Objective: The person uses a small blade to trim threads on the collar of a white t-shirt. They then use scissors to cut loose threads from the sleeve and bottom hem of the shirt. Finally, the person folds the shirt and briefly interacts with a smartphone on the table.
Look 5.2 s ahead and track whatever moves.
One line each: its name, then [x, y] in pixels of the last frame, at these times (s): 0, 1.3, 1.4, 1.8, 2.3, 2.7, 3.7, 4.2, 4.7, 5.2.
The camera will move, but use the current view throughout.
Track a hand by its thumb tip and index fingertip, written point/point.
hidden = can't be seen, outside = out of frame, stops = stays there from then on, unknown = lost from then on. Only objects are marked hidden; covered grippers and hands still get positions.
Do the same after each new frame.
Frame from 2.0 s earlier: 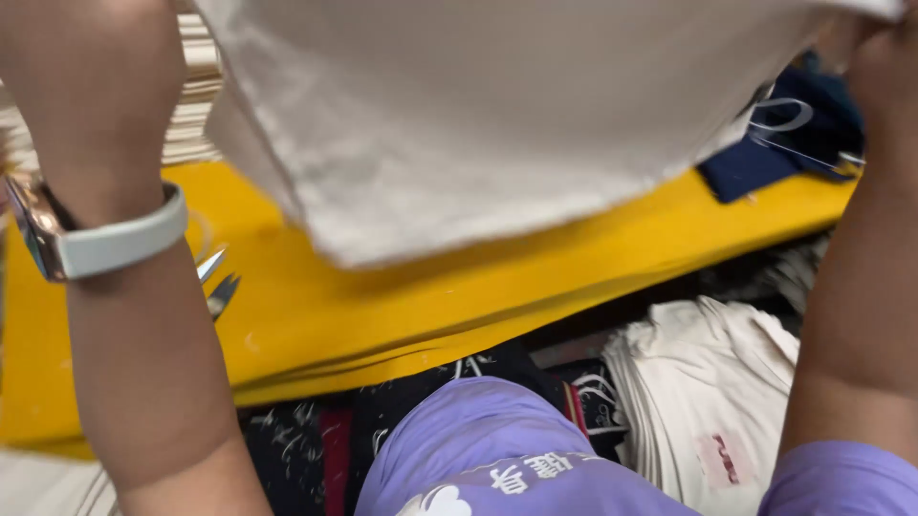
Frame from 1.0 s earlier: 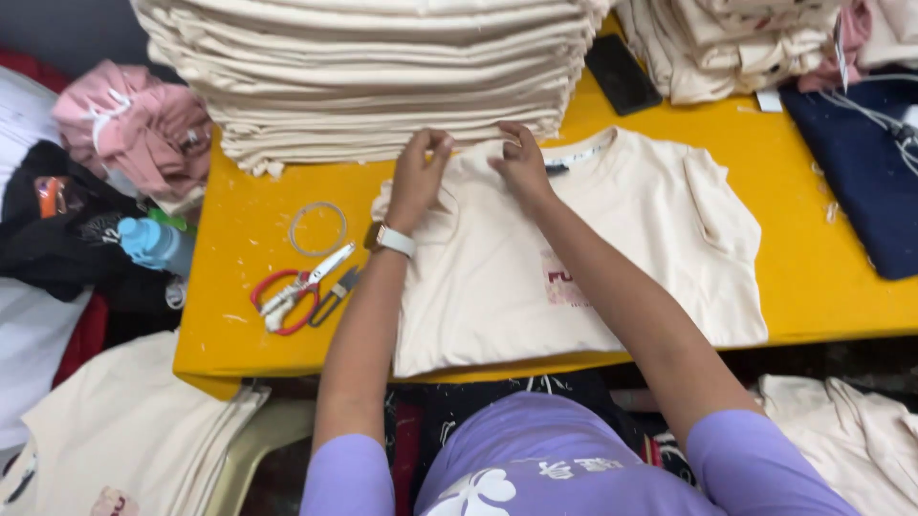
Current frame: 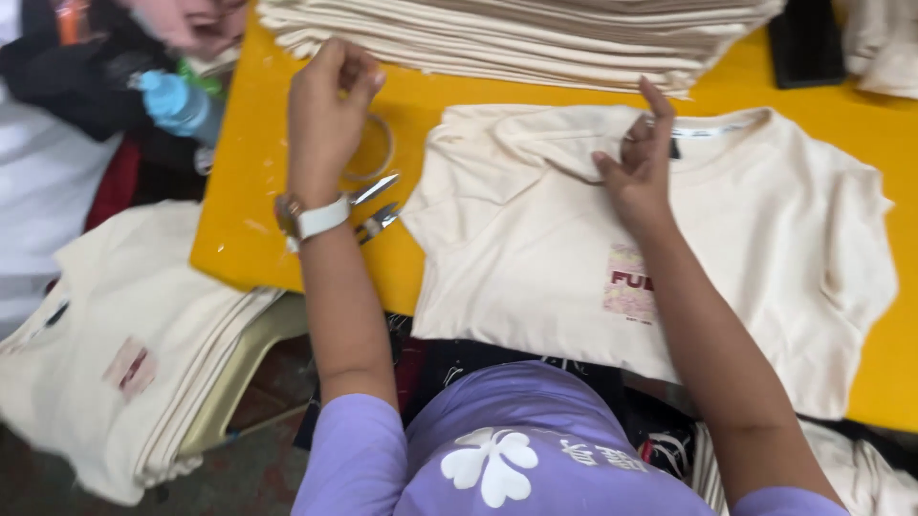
cream FUBU t-shirt: [645, 258] [657, 242] [654, 242] [652, 239] stops
small black thread snips: [370, 228] [574, 121] [574, 126] [580, 126] [588, 142] [579, 145] [576, 143] [588, 141] [592, 142] [587, 137]
left hand: [379, 80]/[370, 70] [590, 132]/[572, 119] [587, 133]/[572, 123] [588, 134]/[577, 122] [596, 152]/[585, 138] [594, 152]/[580, 144] [585, 153]/[568, 142] [593, 147]/[576, 140] [598, 152]/[584, 137] [592, 145]/[576, 135]
right hand: [593, 152]/[646, 85] [593, 150]/[612, 110] [592, 150]/[611, 111] [592, 150]/[611, 111] [609, 128]/[611, 112] [603, 128]/[604, 114] [619, 129]/[619, 117] stops

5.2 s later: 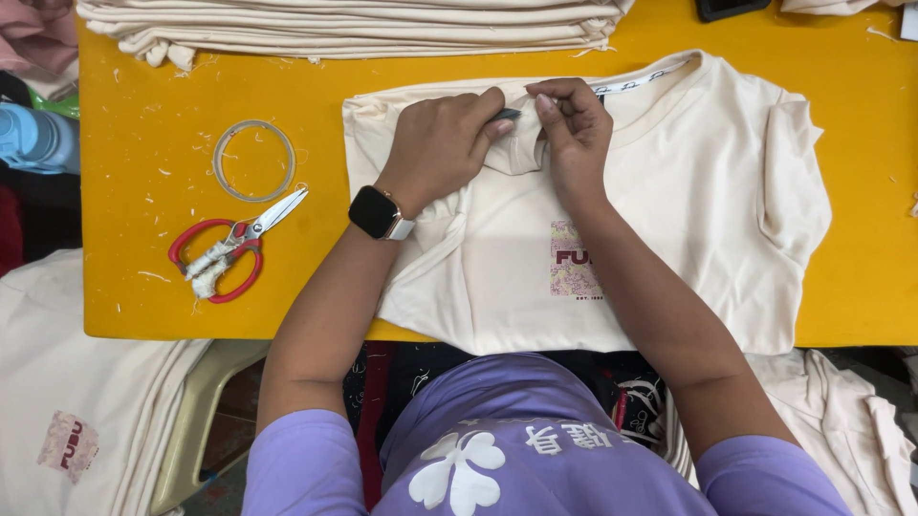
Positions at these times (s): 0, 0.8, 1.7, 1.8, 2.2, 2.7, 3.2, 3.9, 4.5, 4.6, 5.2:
cream FUBU t-shirt: [588, 211] [573, 226] [588, 216] [589, 214] stops
small black thread snips: [502, 115] [504, 116] [485, 105] [489, 114] [498, 114] [499, 121] stops

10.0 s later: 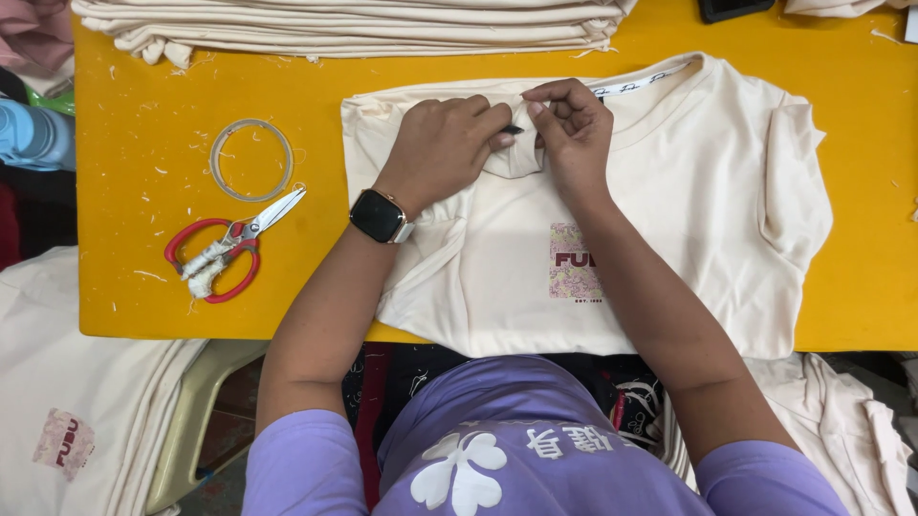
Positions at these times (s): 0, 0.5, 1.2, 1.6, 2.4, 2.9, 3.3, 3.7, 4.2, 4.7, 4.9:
cream FUBU t-shirt: [585, 212] [586, 210] [579, 214] [588, 227] [578, 248] [566, 234] [563, 225] [568, 224] [566, 222] [566, 226] [577, 231]
small black thread snips: [506, 129] [423, 95] [444, 81] [465, 158] [289, 262] [289, 262] [281, 213] [260, 204] [661, 274] [605, 217] [293, 154]
left hand: [510, 134]/[495, 128] [426, 140]/[414, 104] [463, 100]/[438, 80] [479, 174]/[465, 154] [420, 266]/[417, 242] [512, 286]/[512, 249] [288, 219]/[261, 201] [233, 205]/[240, 197] [650, 274]/[649, 258] [586, 222]/[608, 220] [283, 181]/[292, 149]
right hand: [530, 102]/[529, 100] [528, 128]/[535, 79] [696, 67]/[696, 15] [700, 168]/[718, 149] [697, 295]/[693, 294] [706, 268]/[695, 273] [687, 268]/[680, 271] [704, 266]/[698, 266] [690, 265]/[685, 271] [705, 267]/[695, 280] [665, 296]/[671, 276]

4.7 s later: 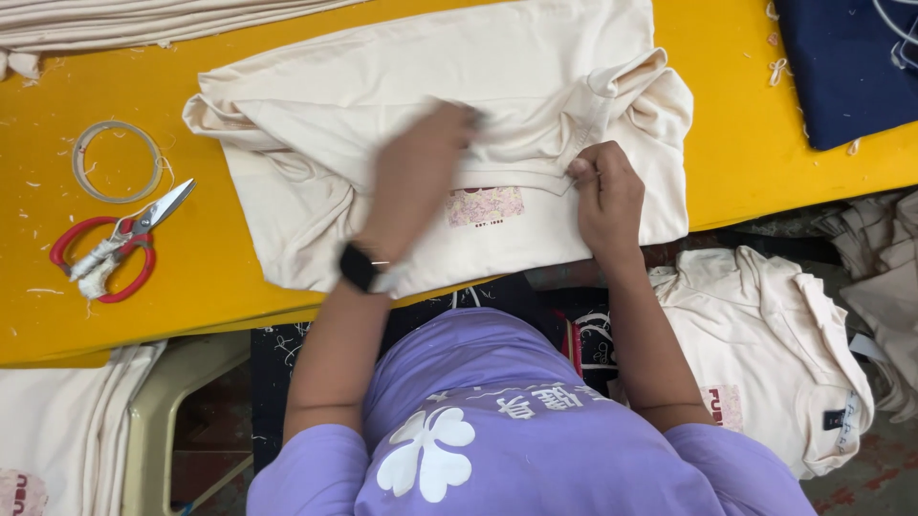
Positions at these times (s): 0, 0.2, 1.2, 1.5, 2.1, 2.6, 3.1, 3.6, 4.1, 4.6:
cream FUBU t-shirt: [450, 146] [458, 147] [454, 158] [455, 158] [459, 157] [452, 155] [461, 154] [433, 167] stops
small black thread snips: [468, 118] [156, 122] [132, 186] stops
left hand: [456, 130]/[481, 126] [156, 154]/[157, 120] [324, 169]/[336, 154] [313, 163]/[321, 160] [319, 182]/[334, 179] [295, 165]/[331, 205] [301, 167]/[330, 222] [391, 218]/[400, 214] [386, 223]/[378, 190] [397, 210]/[373, 192]
right hand: [583, 153]/[580, 170] [555, 190]/[554, 168] [615, 132]/[608, 126] [616, 130]/[613, 127] [619, 147]/[613, 134] [542, 186]/[550, 152] [564, 157]/[563, 143] [447, 242]/[451, 177] [423, 240]/[427, 212] [412, 235]/[416, 222]

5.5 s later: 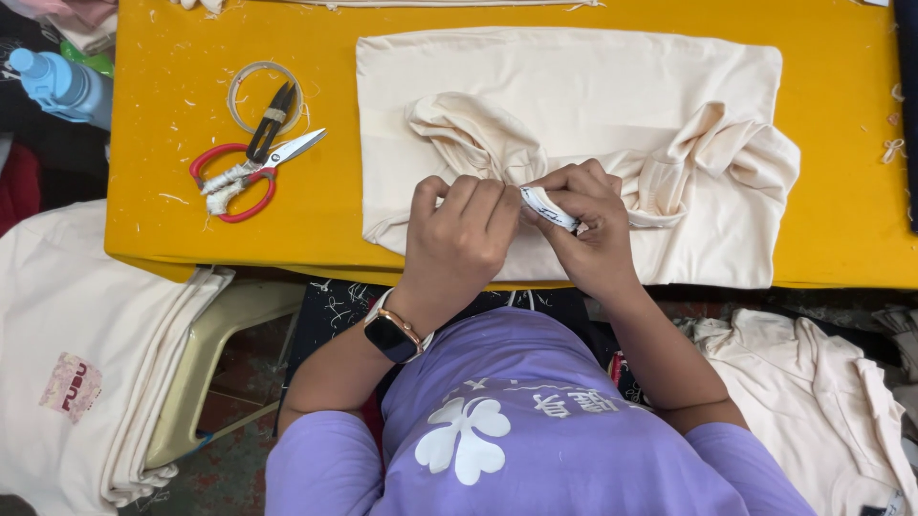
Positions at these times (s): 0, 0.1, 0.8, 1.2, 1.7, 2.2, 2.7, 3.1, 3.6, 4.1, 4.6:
small black thread snips: [271, 122] [271, 122] [271, 122] [271, 122] [270, 108] [482, 199] [522, 204] [485, 187] [508, 204] [484, 190] [478, 178]
left hand: [513, 191]/[513, 194] [509, 194]/[510, 199] [503, 195]/[502, 190] [500, 200]/[498, 207] [278, 122]/[243, 121] [469, 202]/[508, 178] [496, 168]/[511, 159] [497, 204]/[492, 174] [509, 214]/[518, 182] [515, 228]/[516, 172] [488, 186]/[488, 171]
right hand: [522, 208]/[521, 208] [520, 214]/[521, 216] [522, 211]/[528, 219] [517, 218]/[522, 221] [531, 216]/[531, 209] [525, 213]/[527, 209] [511, 226]/[517, 216] [535, 215]/[530, 211] [535, 222]/[534, 218] [531, 224]/[528, 223] [526, 221]/[523, 223]

